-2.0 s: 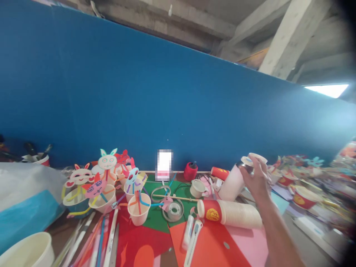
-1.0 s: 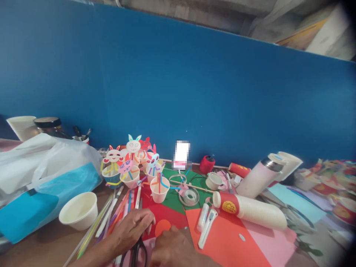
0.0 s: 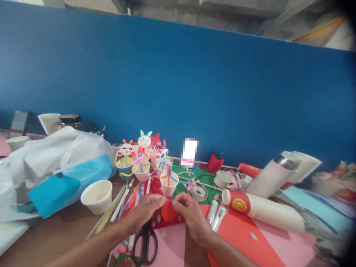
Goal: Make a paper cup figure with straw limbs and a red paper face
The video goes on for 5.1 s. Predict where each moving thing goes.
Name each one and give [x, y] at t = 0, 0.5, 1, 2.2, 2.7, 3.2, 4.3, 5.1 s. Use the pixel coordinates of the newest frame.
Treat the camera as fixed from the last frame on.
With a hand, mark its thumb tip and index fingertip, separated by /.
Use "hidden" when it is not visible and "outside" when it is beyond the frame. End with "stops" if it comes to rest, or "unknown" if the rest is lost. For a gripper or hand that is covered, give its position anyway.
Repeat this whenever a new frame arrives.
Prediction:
red paper face cutout: [169, 211] [167, 217] [159, 201] [143, 173] [146, 178] [147, 178] [171, 228] [181, 225]
white marker with pink cap: [132, 240] [132, 240] [132, 240] [132, 240] [132, 240] [134, 232] [189, 208] [216, 184]
left hand: [168, 197]/[167, 209] [169, 208]/[168, 213] [160, 195]/[158, 197] [142, 170]/[141, 168] [145, 172]/[145, 174] [147, 173]/[146, 173] [174, 218]/[168, 232] [177, 213]/[171, 229]
right hand: [173, 202]/[177, 206] [169, 206]/[173, 210] [181, 199]/[178, 204] [154, 262]/[150, 242] [150, 230]/[144, 228] [132, 229]/[134, 229] [171, 218]/[170, 215] [206, 178]/[206, 187]

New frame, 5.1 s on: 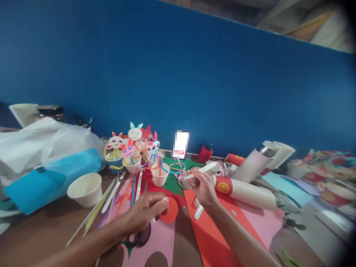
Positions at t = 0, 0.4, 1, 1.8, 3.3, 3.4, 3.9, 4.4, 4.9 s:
red paper face cutout: [169, 210] [163, 198] [163, 204] [162, 204] [158, 198] stops
white marker with pink cap: [201, 171] [195, 178] [184, 198] [178, 203] [175, 198] [174, 197] [175, 195] stops
left hand: [166, 200]/[159, 215] [163, 199]/[155, 212] [163, 203]/[160, 217] [166, 230]/[165, 232] [168, 234]/[164, 233] [167, 234]/[164, 234] [165, 233]/[165, 233] [167, 231]/[166, 231] [166, 232]/[164, 234]
right hand: [194, 167]/[193, 175] [181, 175]/[178, 174] [169, 195]/[167, 188] [171, 196]/[164, 189] [165, 197]/[160, 198] [165, 197]/[160, 198] [165, 196]/[166, 197] [168, 191]/[170, 194] [167, 194]/[169, 199]

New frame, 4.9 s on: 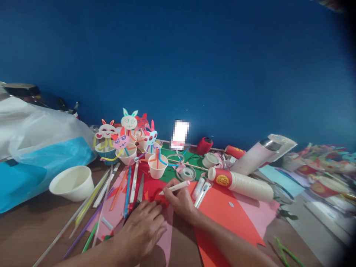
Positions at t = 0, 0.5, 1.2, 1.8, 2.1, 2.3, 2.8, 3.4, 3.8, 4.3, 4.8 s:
white marker with pink cap: [175, 187] [174, 188] [176, 187] [189, 197] [183, 209] [185, 210] [197, 179] [197, 179] [191, 187] [211, 171] [187, 195]
left hand: [164, 226]/[161, 228] [165, 226]/[161, 229] [163, 225]/[161, 229] [158, 217]/[155, 223] [159, 216]/[161, 218] [158, 216]/[162, 218] [160, 209]/[161, 215] [161, 209]/[160, 216] [160, 213]/[160, 219] [159, 203]/[155, 210] [160, 204]/[154, 214]
right hand: [165, 188]/[167, 193] [164, 188]/[167, 194] [166, 187]/[169, 191] [177, 204]/[177, 205] [171, 219]/[171, 217] [175, 219]/[175, 219] [191, 176]/[191, 177] [189, 177]/[190, 181] [184, 191]/[183, 194] [202, 171]/[202, 172] [180, 196]/[180, 196]

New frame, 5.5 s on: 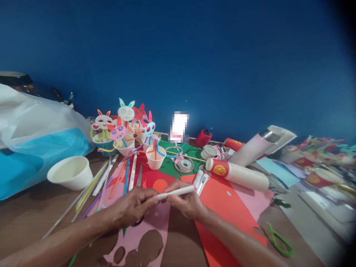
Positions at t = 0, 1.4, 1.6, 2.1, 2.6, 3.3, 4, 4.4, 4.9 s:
white marker with pink cap: [176, 193] [135, 170] [135, 167] [134, 168] [130, 169] stops
white marker with dark blue cap: hidden [224, 119] [192, 158] [174, 196] [165, 211] [168, 183] [186, 171] [175, 182] [175, 182]
left hand: [158, 199]/[153, 210] [122, 170]/[124, 173] [122, 170]/[124, 173] [136, 174]/[142, 176] [153, 215]/[143, 222] [153, 197]/[155, 200] [159, 207]/[155, 211] [158, 205]/[157, 207] [160, 205]/[157, 208]
right hand: [166, 198]/[165, 196] [233, 118]/[232, 117] [208, 144]/[205, 145] [175, 172]/[171, 172] [155, 218]/[152, 200] [165, 187]/[162, 185] [179, 169]/[178, 171] [164, 181]/[166, 180] [164, 181]/[166, 182]

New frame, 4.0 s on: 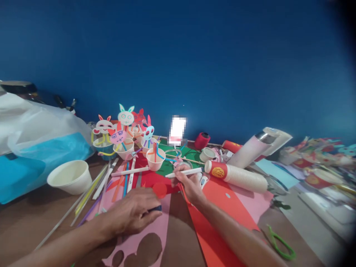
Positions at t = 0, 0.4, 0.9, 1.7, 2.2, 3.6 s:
white marker with dark blue cap: [184, 173] [173, 183] [174, 184] [170, 183] [172, 182] [172, 187]
right hand: [178, 171]/[177, 173] [163, 183]/[164, 182] [163, 183]/[165, 184] [162, 183]/[164, 185] [163, 181]/[164, 181] [161, 186]/[164, 189]

